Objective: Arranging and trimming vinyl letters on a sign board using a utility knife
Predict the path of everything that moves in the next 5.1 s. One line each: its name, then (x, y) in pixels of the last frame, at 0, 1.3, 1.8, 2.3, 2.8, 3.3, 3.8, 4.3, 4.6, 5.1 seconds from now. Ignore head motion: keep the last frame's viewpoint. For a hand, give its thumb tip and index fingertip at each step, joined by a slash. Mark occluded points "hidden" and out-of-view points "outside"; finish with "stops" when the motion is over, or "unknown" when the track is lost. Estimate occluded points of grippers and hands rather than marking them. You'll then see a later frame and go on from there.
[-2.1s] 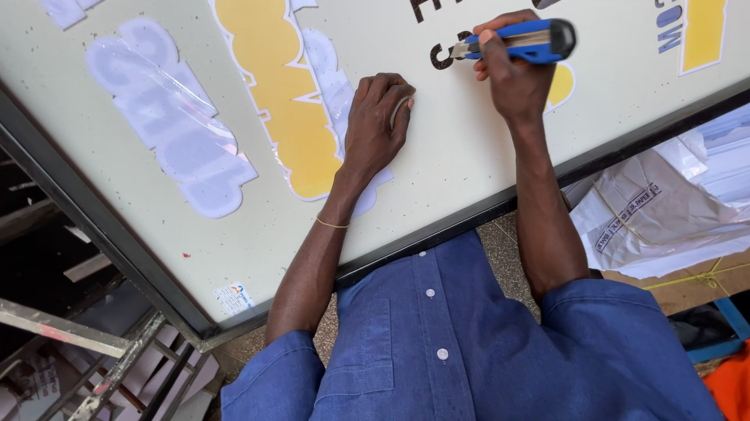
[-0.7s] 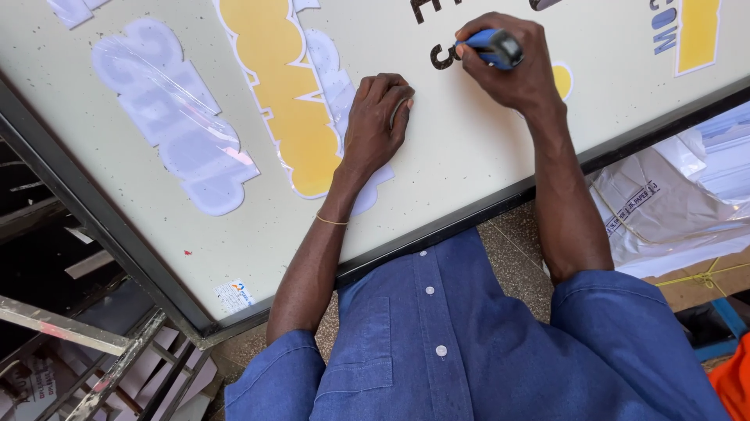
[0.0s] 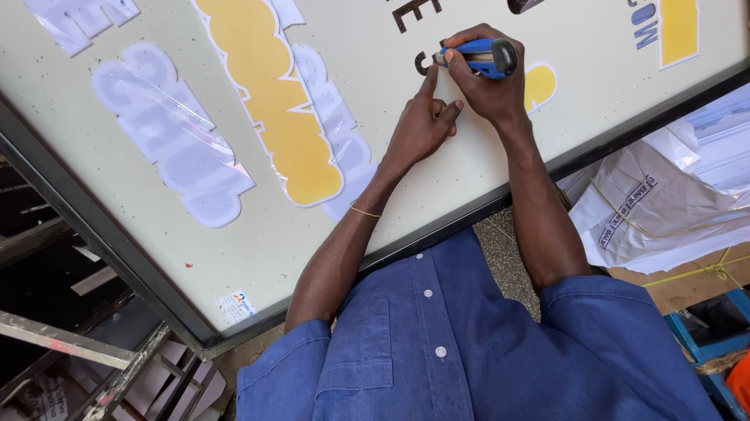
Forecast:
blue utility knife: (480, 57) (503, 53) (557, 48) (486, 60) (507, 15) outside (484, 5) (486, 13) (490, 7) outside
left hand: (459, 104)/(433, 62) (428, 106)/(426, 103) (424, 111)/(422, 97) (428, 94)/(432, 77) (428, 96)/(432, 84) (427, 93)/(432, 87) (426, 90)/(430, 86) (425, 91)/(431, 88) (426, 91)/(431, 86) (422, 49)/(426, 13)
right hand: (448, 49)/(447, 48) (468, 43)/(476, 34) (527, 38)/(543, 19) (458, 56)/(465, 49) (474, 6)/outside outside outside outside outside outside

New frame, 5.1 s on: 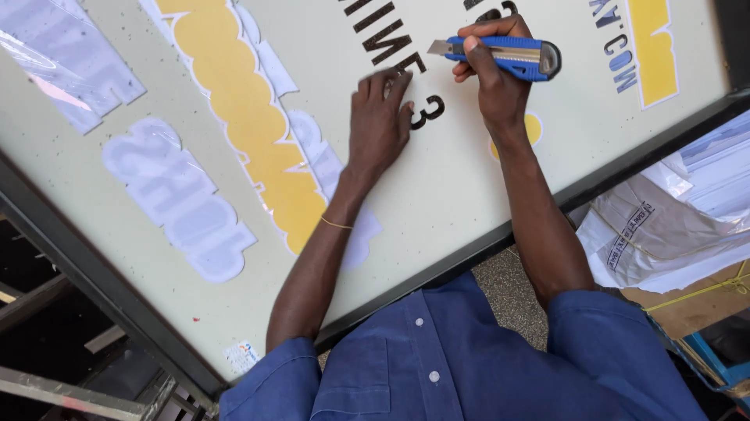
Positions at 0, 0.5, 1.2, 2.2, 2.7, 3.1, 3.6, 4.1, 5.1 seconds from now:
blue utility knife: (499, 55) (508, 28) (467, 28) outside outside outside outside (411, 26) (394, 0)
left hand: (408, 105)/(408, 74) (420, 106)/(422, 76) (394, 36)/(394, 31) (330, 34)/(325, 23) (332, 33)/(328, 27) stops
right hand: (472, 38)/(478, 34) (472, 20)/(479, 13) (437, 32)/(447, 7) outside (398, 3)/outside (392, 2)/outside (393, 18)/outside (376, 37)/(394, 13) (355, 17)/(386, 21)

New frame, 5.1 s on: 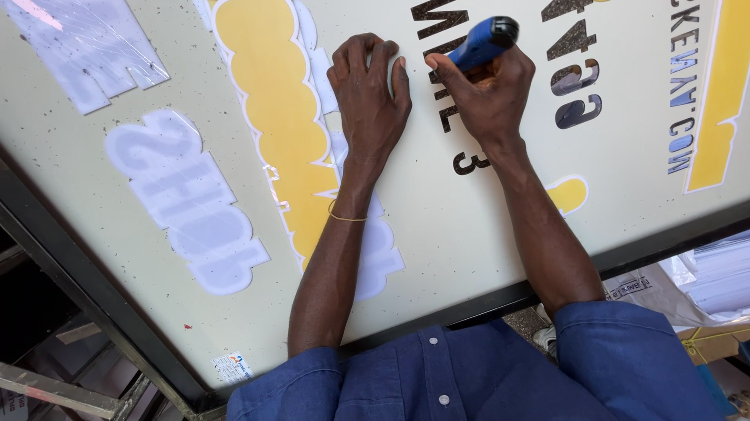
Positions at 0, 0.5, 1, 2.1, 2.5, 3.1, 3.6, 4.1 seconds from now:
blue utility knife: (478, 47) (476, 79) (469, 70) (480, 25) (485, 29) (484, 22) (544, 48) (610, 83)
left hand: (395, 62)/(395, 56) (396, 63)/(395, 56) (396, 63)/(396, 54) (404, 65)/(409, 39) (400, 63)/(409, 40) (400, 63)/(407, 39) (418, 69)/(416, 34) (503, 197)/(520, 180)
right hand: (429, 53)/(462, 66) (436, 74)/(462, 70) (431, 69)/(455, 65) (437, 23)/(459, 28) (446, 28)/(467, 27) (442, 19)/(465, 23) (496, 39)/(520, 32) (575, 75)/(595, 56)

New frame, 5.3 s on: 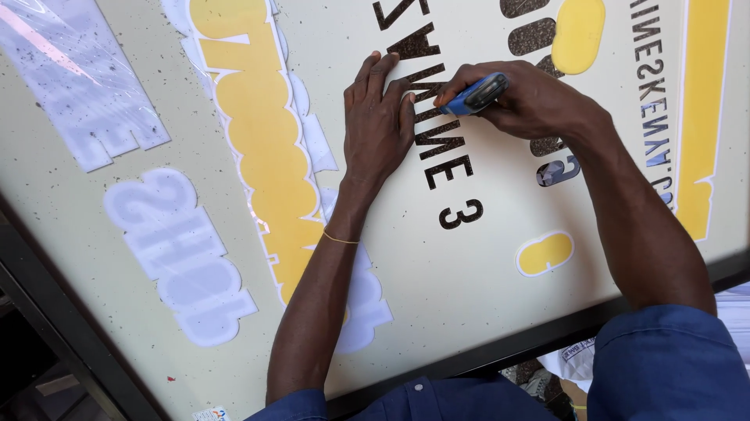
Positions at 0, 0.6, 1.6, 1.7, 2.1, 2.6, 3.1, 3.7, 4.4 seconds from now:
blue utility knife: (472, 97) (460, 82) (485, 106) (484, 107) (493, 99) (527, 74) (501, 58) (467, 41) (512, 35)
left hand: (407, 96)/(410, 90) (407, 95)/(411, 90) (408, 94)/(410, 91) (408, 93)/(411, 91) (409, 94)/(412, 90) (408, 92)/(410, 86) (403, 92)/(400, 71) (402, 94)/(398, 63) (394, 85)/(392, 60)
right hand: (478, 104)/(442, 101) (450, 106)/(450, 103) (483, 111)/(455, 109) (476, 115)/(453, 110) (475, 114)/(459, 109) (489, 93)/(503, 73) (456, 77)/(459, 56) (446, 64)/(437, 53) (481, 53)/(481, 25)

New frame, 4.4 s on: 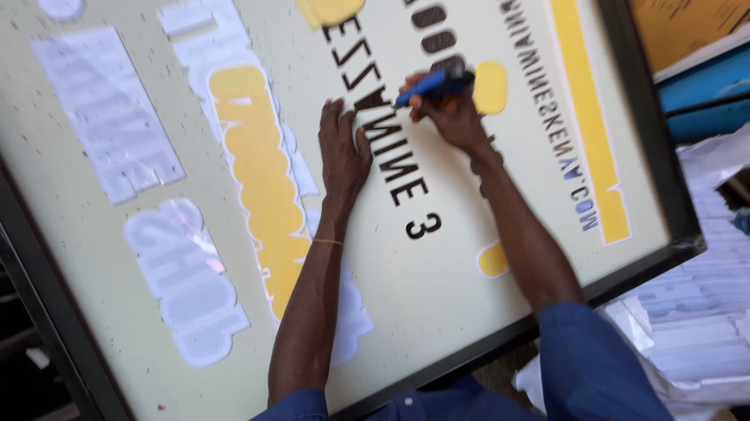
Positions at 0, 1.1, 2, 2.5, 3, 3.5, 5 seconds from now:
blue utility knife: (431, 85) (476, 177) (400, 110) (390, 103) (388, 106) (377, 116) (389, 76)
left hand: (357, 129)/(354, 112) (346, 121)/(332, 103) (349, 131)/(340, 116) stops
right hand: (412, 98)/(411, 81) (446, 180)/(461, 170) (373, 118)/(391, 113) (369, 119)/(384, 108) (367, 121)/(383, 112) (358, 129)/(372, 111) (362, 87)/(376, 85)

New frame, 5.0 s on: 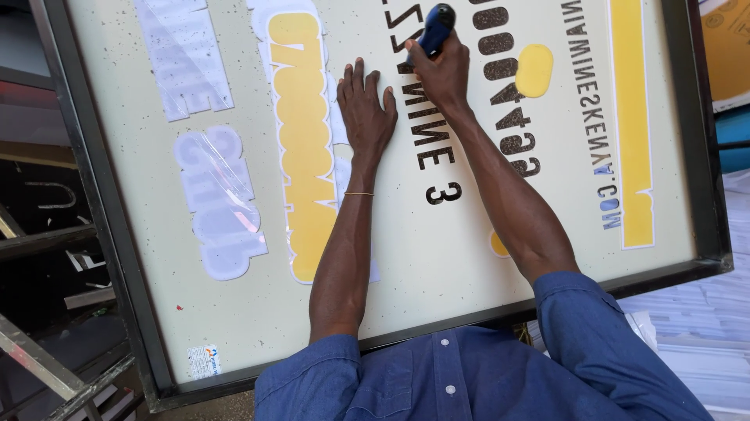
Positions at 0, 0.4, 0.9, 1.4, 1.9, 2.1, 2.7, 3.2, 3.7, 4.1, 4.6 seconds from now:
blue utility knife: (434, 33) (444, 26) (426, 37) (458, 34) (410, 27) (408, 24) (437, 20) (457, 15) (448, 13) (451, 11) (446, 6)
right hand: (406, 39)/(420, 42) (416, 28)/(431, 33) (406, 44)/(421, 38) (440, 34)/(442, 26) (395, 37)/(402, 30) (393, 29)/(402, 33) (427, 18)/(425, 15) (436, 23)/(438, 21) (431, 11)/(436, 13) (433, 11)/(431, 11) (430, 14)/(431, 8)

